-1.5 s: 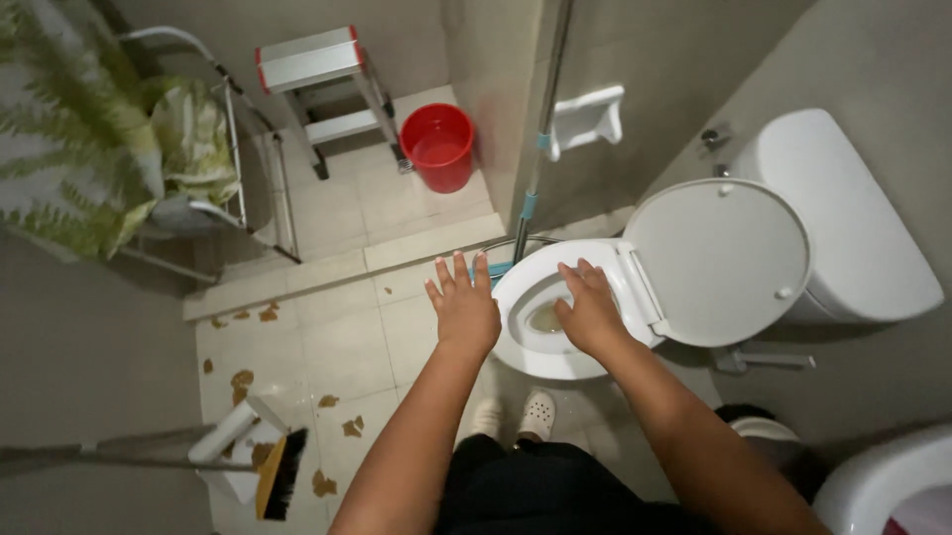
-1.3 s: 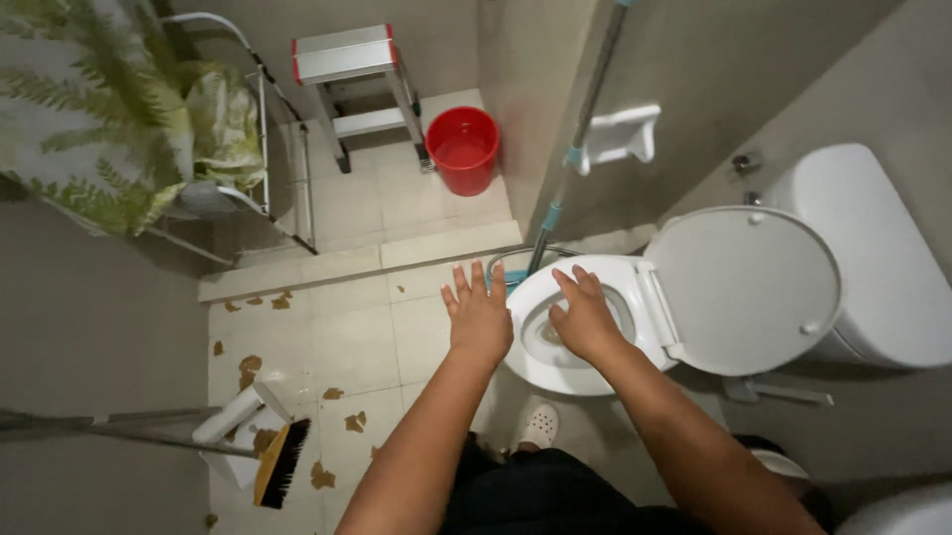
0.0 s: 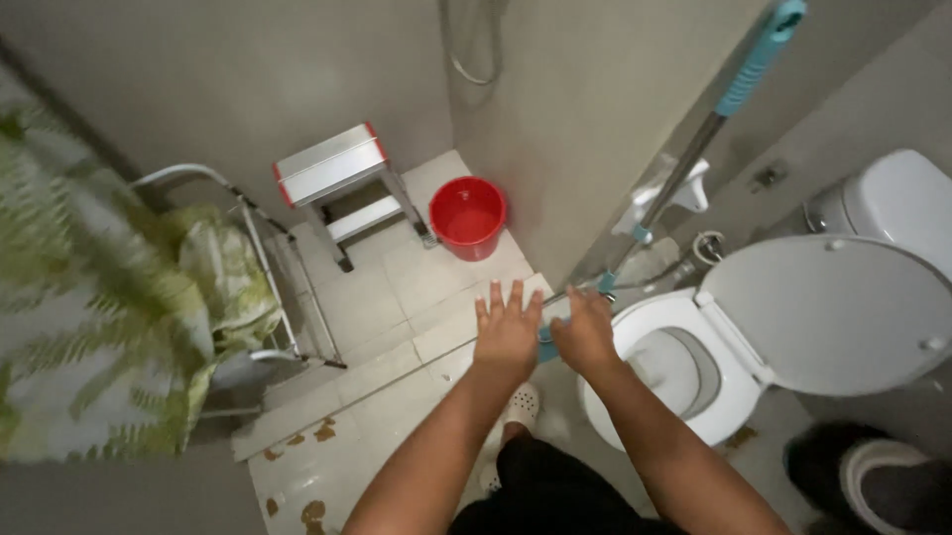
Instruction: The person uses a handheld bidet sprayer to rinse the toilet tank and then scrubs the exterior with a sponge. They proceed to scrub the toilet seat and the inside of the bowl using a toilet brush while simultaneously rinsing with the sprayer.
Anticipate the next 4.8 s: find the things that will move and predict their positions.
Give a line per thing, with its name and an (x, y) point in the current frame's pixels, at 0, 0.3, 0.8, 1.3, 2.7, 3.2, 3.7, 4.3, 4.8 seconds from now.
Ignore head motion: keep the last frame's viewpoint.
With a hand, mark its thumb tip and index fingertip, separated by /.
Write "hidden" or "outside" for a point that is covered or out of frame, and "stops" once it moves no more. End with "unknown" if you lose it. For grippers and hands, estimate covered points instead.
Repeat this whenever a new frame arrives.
left hand: (527, 327)/(536, 289) (537, 298)/(544, 264) (513, 292)/(529, 263) (490, 304)/(510, 276) (517, 329)/(524, 313) (522, 321)/(528, 309) (514, 317)/(521, 308) (518, 313)/(524, 306) (524, 317)/(527, 319)
right hand: (556, 322)/(572, 286) (557, 302)/(573, 265) (536, 295)/(560, 272) (513, 328)/(535, 316) (527, 353)/(529, 350) (528, 337)/(525, 339) (538, 333)/(539, 331) (535, 334)/(533, 333) (541, 312)/(540, 309)

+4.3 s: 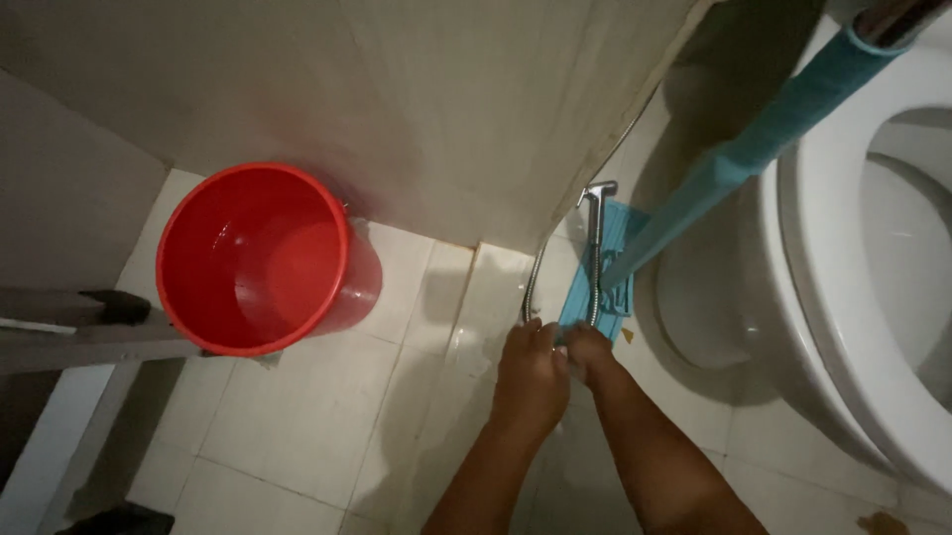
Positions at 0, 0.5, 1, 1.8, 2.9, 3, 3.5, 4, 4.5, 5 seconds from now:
chrome handheld bidet sprayer: (597, 213) (589, 225) (629, 143) outside hidden hidden outside outside outside hidden
left hand: (559, 351)/(553, 326) (581, 351)/(585, 346) (628, 210)/(635, 232) (698, 72)/(712, 45) outside outside outside outside outside unknown
right hand: (567, 330)/(560, 331) (569, 298)/(564, 296) (611, 299)/(620, 308) outside unknown

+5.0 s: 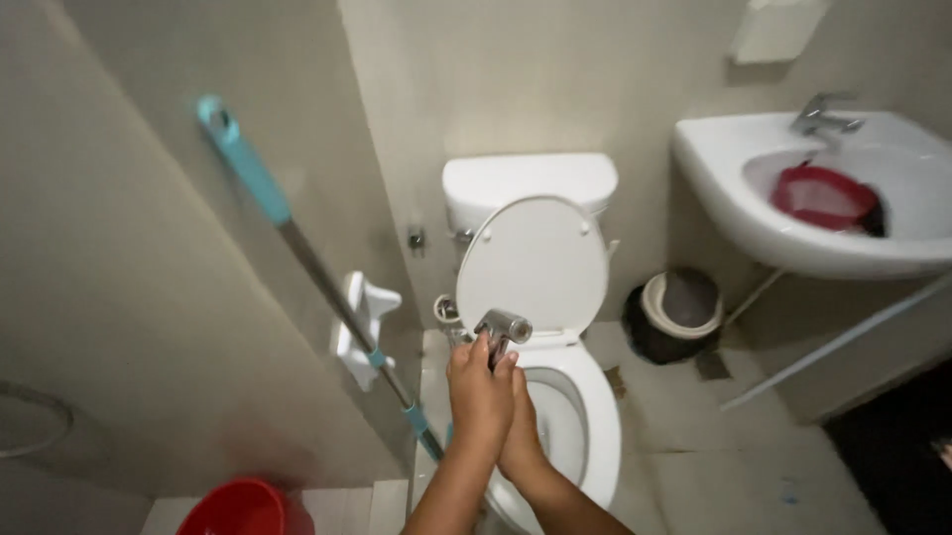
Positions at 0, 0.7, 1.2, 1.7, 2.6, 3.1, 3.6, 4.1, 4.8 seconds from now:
chrome handheld bidet sprayer: (500, 336) (625, 283) (574, 267) (416, 225) (408, 290) (465, 249) (529, 268) (629, 211) (691, 186)
left hand: (512, 358)/(486, 334) (607, 309)/(606, 281) (530, 221)/(576, 226) (382, 211)/(452, 217) (364, 236)/(379, 238) (401, 196)/(383, 191) (483, 294)/(494, 286) (517, 269)/(538, 246) (674, 224)/(670, 213)
right hand: (478, 387)/(486, 368) (646, 328)/(642, 259) (559, 339)/(558, 278) (380, 266)/(396, 208) (398, 339)/(396, 305) (448, 292)/(447, 274) (515, 281)/(517, 274) (621, 201)/(621, 203) (662, 202)/(656, 205)

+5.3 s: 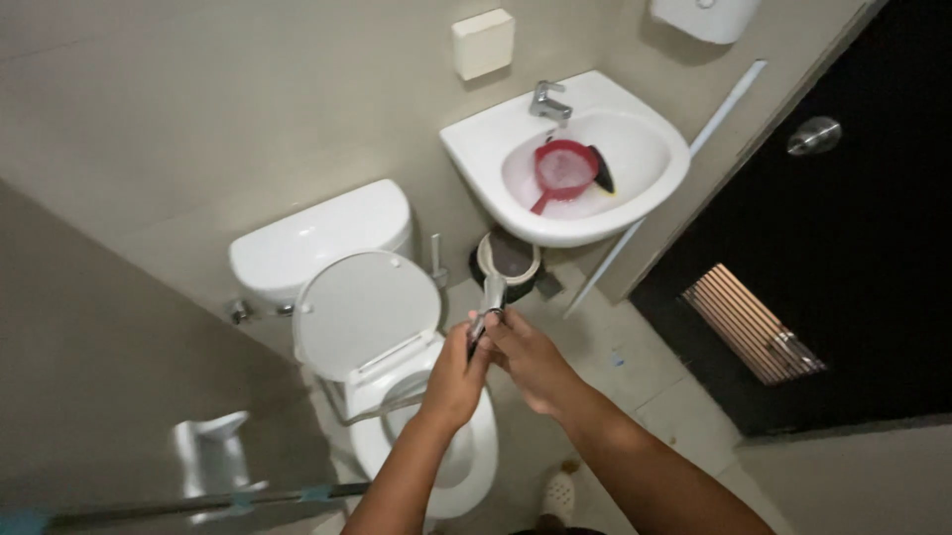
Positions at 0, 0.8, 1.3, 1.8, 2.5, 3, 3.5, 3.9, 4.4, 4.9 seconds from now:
chrome handheld bidet sprayer: (488, 308) (587, 236) (586, 177) (575, 128) (579, 112) (589, 113) (581, 113) (569, 122) (549, 134) (475, 178)
black and yellow scrub brush: (602, 171) (602, 171) (602, 171) (602, 171) (600, 156) (610, 166) (617, 144) (570, 202) (574, 172) (589, 147)
left hand: (488, 340)/(479, 327) (598, 254)/(575, 250) (595, 189)/(570, 188) (584, 133)/(563, 142) (589, 111)/(564, 126) (600, 114)/(576, 126) (595, 109)/(569, 126) (584, 119)/(555, 133) (564, 135)/(536, 145) (492, 176)/(467, 192)
right hand: (493, 316)/(476, 317) (624, 271)/(606, 261) (625, 200)/(613, 193) (609, 134)/(602, 130) (619, 127)/(617, 121) (619, 135)/(628, 115) (621, 95)/(638, 84) (577, 157)/(582, 153) (586, 152)/(589, 135) (599, 137)/(585, 119)

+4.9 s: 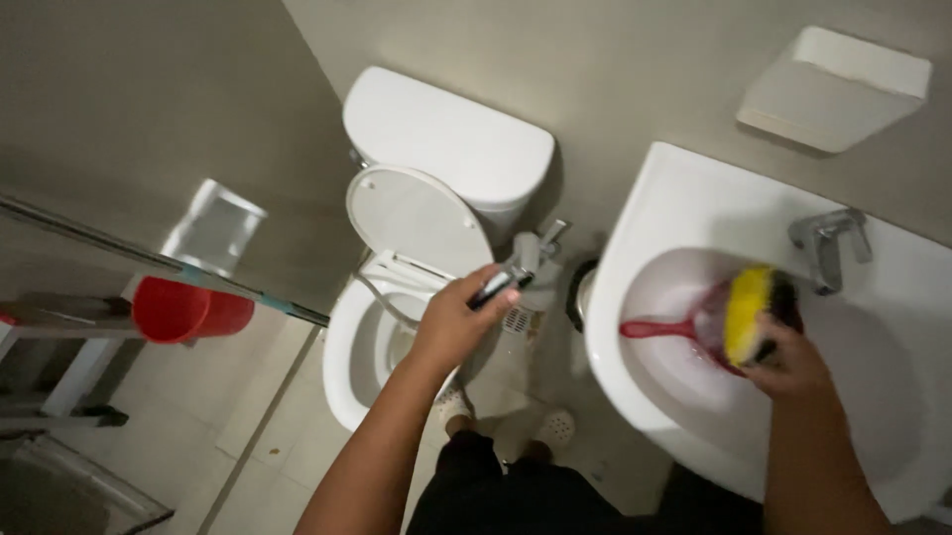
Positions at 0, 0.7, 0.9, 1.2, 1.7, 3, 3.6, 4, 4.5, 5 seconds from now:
chrome handheld bidet sprayer: (512, 272) (311, 214) (301, 212) (314, 192) (361, 156) (360, 119) (401, 131) (405, 128) (378, 124) (355, 115)
black and yellow scrub brush: (759, 315) (493, 162) (471, 143) (529, 154) (420, 165) (410, 61) (501, 114) (457, 127) (448, 122) (368, 121)
left hand: (517, 296)/(498, 270) (303, 234)/(308, 217) (294, 230)/(298, 216) (310, 209)/(307, 200) (361, 165)/(357, 163) (360, 124)/(357, 133) (394, 134)/(395, 158) (397, 131)/(395, 149) (369, 133)/(368, 147) (343, 122)/(343, 137)
right hand: (737, 355)/(748, 323) (450, 158)/(464, 154) (426, 144)/(454, 134) (490, 166)/(505, 147) (411, 172)/(413, 148) (395, 61)/(401, 40) (476, 114)/(487, 87) (441, 125)/(447, 105) (437, 116)/(440, 90) (366, 107)/(358, 84)

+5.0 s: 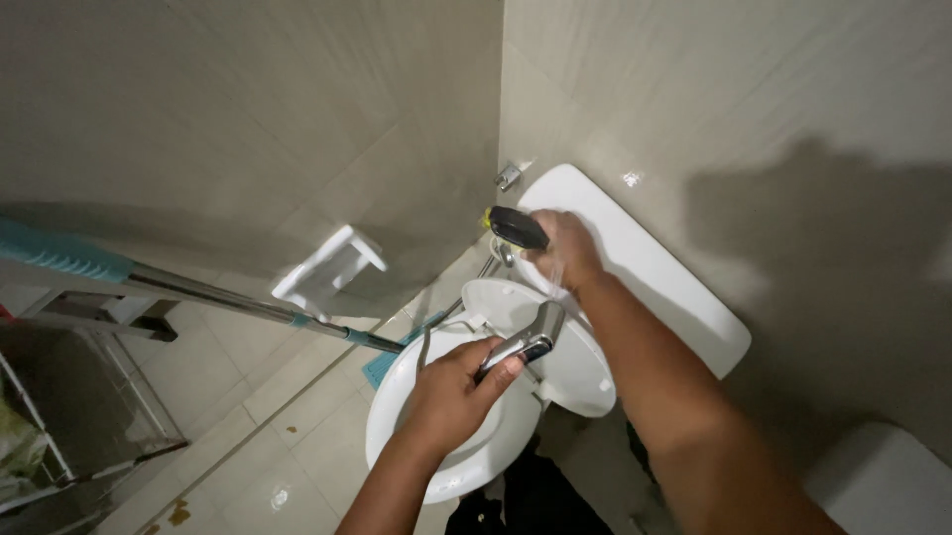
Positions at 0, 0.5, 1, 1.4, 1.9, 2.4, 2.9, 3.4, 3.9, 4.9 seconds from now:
chrome handheld bidet sprayer: (533, 340) (526, 348) (575, 407) (588, 430) (621, 453) (677, 485) (666, 442) (564, 367) (525, 371) (556, 402)
black and yellow scrub brush: (515, 227) (684, 296) (615, 293) (683, 364) (708, 385) (622, 379) (746, 384) (583, 223) (615, 325) (713, 353)
left hand: (518, 362)/(504, 343) (517, 371)/(509, 358) (562, 428)/(543, 396) (573, 453)/(550, 419) (609, 475)/(584, 438) (665, 509)/(633, 479) (654, 467)/(628, 448) (553, 394)/(543, 376) (514, 397)/(507, 384) (545, 432)/(530, 406)
right hand: (529, 246)/(533, 218) (657, 317)/(682, 292) (607, 322)/(623, 298) (664, 387)/(687, 372) (684, 404)/(711, 386) (615, 408)/(629, 388) (722, 402)/(746, 389) (575, 249)/(600, 227) (617, 359)/(624, 325) (689, 369)/(713, 352)

